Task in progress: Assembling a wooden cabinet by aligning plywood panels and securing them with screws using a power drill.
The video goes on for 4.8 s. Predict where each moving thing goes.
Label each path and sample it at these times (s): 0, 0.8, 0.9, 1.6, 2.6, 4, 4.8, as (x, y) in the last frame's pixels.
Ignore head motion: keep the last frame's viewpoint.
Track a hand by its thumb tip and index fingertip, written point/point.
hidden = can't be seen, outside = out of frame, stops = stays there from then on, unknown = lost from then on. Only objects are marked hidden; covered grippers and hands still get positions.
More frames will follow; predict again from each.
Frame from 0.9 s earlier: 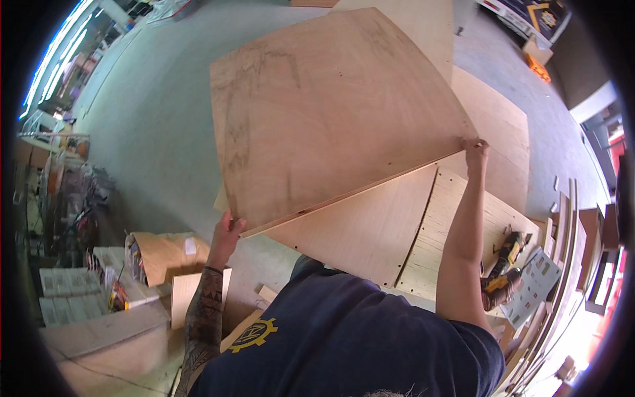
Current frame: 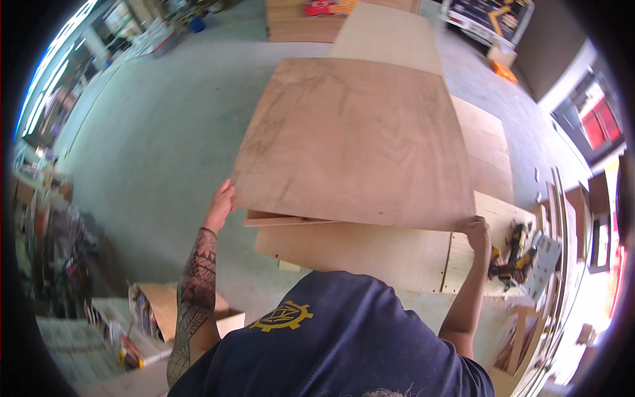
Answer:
large stained plywood panel: (355, 141) (357, 151) (355, 151) (348, 152) (378, 149) (368, 151) (365, 154)
wooden cabinet frame: (283, 218) (454, 199) (455, 199) (454, 196) (393, 221) (367, 237) hidden
left hand: (234, 187)/(232, 182) (245, 216)/(243, 208) (249, 221)/(246, 213) (277, 242)/(264, 234) (267, 193)/(257, 205) (236, 214)/(232, 210) (241, 221)/(234, 213)
right hand: (460, 227)/(473, 221) (426, 239)/(412, 246) (418, 241)/(403, 249) (372, 226)/(368, 223) (481, 170)/(482, 173) (472, 232)/(473, 227) (476, 234)/(476, 229)

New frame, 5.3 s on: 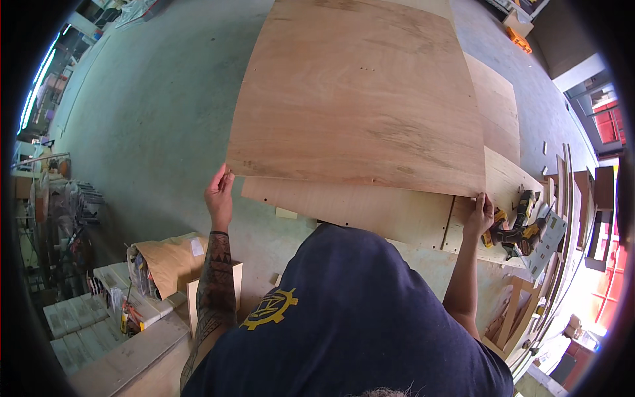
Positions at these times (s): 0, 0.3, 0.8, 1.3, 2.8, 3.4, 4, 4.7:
large stained plywood panel: (362, 91) (360, 93) (350, 96) (351, 96) (366, 93) (348, 96) (349, 96) (374, 104)
left hand: (231, 174)/(226, 164) (232, 172)/(227, 163) (235, 174)/(229, 164) (234, 173)/(231, 165) (220, 167)/(216, 160) (230, 171)/(230, 168) (228, 171)/(228, 168) (223, 168)/(219, 167)
right hand: (483, 194)/(482, 193) (484, 192)/(483, 191) (484, 195)/(482, 193) (483, 201)/(483, 196) (474, 206)/(476, 205) (483, 200)/(484, 200) (483, 201)/(486, 199) (477, 197)/(476, 197)

